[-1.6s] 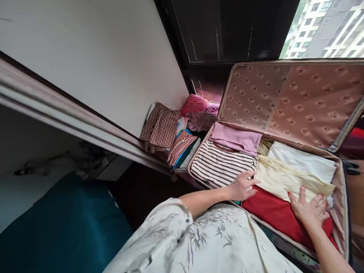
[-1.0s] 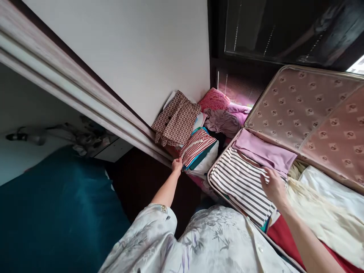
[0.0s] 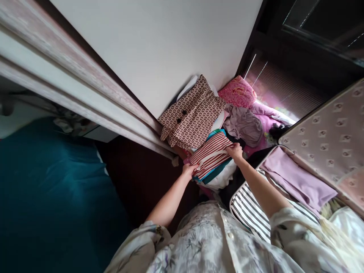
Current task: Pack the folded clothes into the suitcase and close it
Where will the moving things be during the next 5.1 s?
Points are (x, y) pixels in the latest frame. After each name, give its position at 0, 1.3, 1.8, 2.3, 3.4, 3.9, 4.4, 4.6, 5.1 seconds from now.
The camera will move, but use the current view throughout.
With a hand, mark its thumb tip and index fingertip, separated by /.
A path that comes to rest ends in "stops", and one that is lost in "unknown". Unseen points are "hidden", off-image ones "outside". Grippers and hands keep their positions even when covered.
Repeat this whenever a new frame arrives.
red and white striped garment: (212, 154) outside outside (360, 240) (346, 221) stops
blue floral garment: (215, 134) (215, 134) (215, 134) (215, 134) (218, 150) (222, 171) (296, 202) (363, 250) outside
left hand: (200, 165)/(196, 164) (342, 236)/(334, 221) (339, 240)/(354, 233) (332, 252)/(343, 243) (207, 169)/(212, 163) (223, 203)/(234, 199) (294, 250)/(322, 260) outside outside
right hand: (228, 148)/(230, 145) outside (363, 253)/outside (353, 245)/(363, 241) (241, 190)/(239, 183) (224, 168)/(226, 167) (309, 212)/(308, 207) outside outside/(363, 265)

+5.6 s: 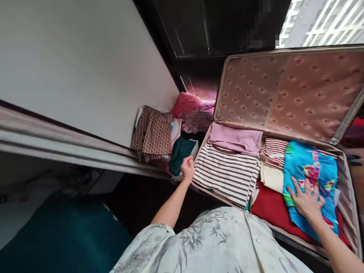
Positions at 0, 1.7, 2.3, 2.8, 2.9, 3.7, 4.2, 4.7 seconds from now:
dark green garment: (181, 154) hidden (222, 172) (258, 179) (267, 175) (272, 162) (272, 164) (264, 164)
white folded garment: (195, 149) (195, 149) (195, 149) (195, 149) (195, 149) (195, 149) (195, 149) (186, 156)
right hand: (290, 187)/(294, 178) (278, 197)/(290, 189) (241, 171)/(227, 169) (284, 178)/(280, 166) (291, 169)/(288, 155) (250, 157)/(252, 148) (252, 157)/(255, 148) (251, 166)/(260, 159)

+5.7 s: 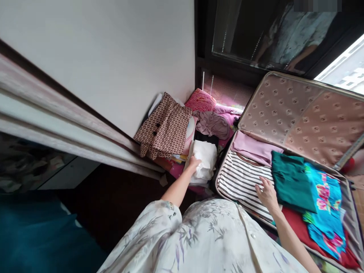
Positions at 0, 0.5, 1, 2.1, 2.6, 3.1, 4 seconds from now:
white folded garment: (204, 159) (220, 151) (248, 156) stops
white garment with blue trim: hidden (205, 177) (205, 177) (202, 161) (207, 165) (262, 188) (313, 226)
left hand: (202, 161)/(200, 157) (217, 147)/(217, 145) (244, 161)/(238, 149) (203, 167)/(194, 164) (204, 164)/(201, 159) (243, 183)/(242, 171) (291, 213)/(299, 201)
right hand: (256, 184)/(257, 177) (248, 174)/(241, 169) (260, 168)/(255, 168) (252, 184)/(254, 180) (256, 183)/(256, 176) (291, 183)/(265, 176) (320, 234)/(324, 221)

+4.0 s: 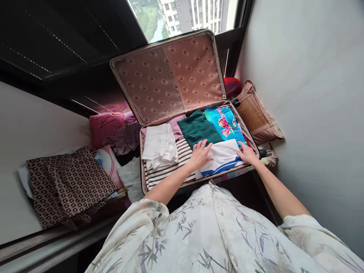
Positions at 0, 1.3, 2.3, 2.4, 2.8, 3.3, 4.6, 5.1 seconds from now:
cream garment with bamboo print: (131, 177) (137, 179) (127, 178) (119, 177) (157, 154) (174, 157) (186, 153) (188, 152)
white folded top: hidden hidden (141, 180) (141, 180) (141, 180) (141, 180) (141, 180) (147, 175)
left hand: (211, 159)/(211, 145) (137, 195)/(135, 197) (128, 198)/(129, 195) (125, 197)/(125, 194) (159, 179)/(163, 176) (188, 180)/(188, 172) (143, 181)/(141, 177) (141, 188)/(133, 189)
right hand: (237, 153)/(236, 141) (172, 168)/(171, 160) (116, 177)/(119, 169) unknown

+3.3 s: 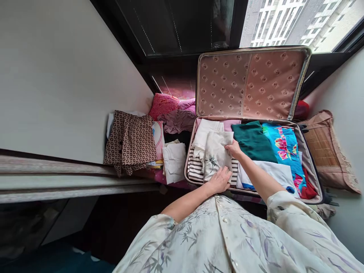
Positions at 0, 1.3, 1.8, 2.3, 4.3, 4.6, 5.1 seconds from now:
cream garment with bamboo print: (218, 155) (225, 156) (227, 157) (228, 157) (234, 144) stops
white folded top: (174, 162) (174, 162) (181, 159) (180, 159) (200, 165) (231, 168) (277, 145)
left hand: (229, 183)/(232, 175) (186, 164)/(184, 159) (175, 168)/(169, 166) (174, 168)/(175, 164) unknown
right hand: (224, 145)/(225, 140) (217, 149)/(217, 143) (219, 149)/(219, 141) (219, 149)/(220, 142) (231, 143)/(212, 147) (246, 167)/(241, 158) (290, 148)/(291, 141)

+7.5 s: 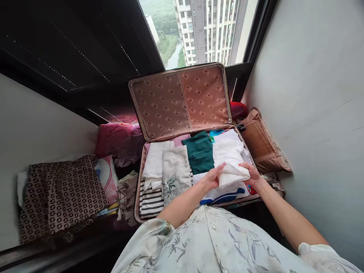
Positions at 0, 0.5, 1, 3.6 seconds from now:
white folded top: (231, 163) (225, 150) (210, 151) (166, 172)
left hand: (224, 164)/(227, 165) (221, 166)/(218, 156) (203, 167)/(196, 157) (145, 191)/(139, 188)
right hand: (238, 164)/(233, 163) (226, 146)/(225, 134) (218, 152)/(220, 141) (143, 201)/(135, 193)

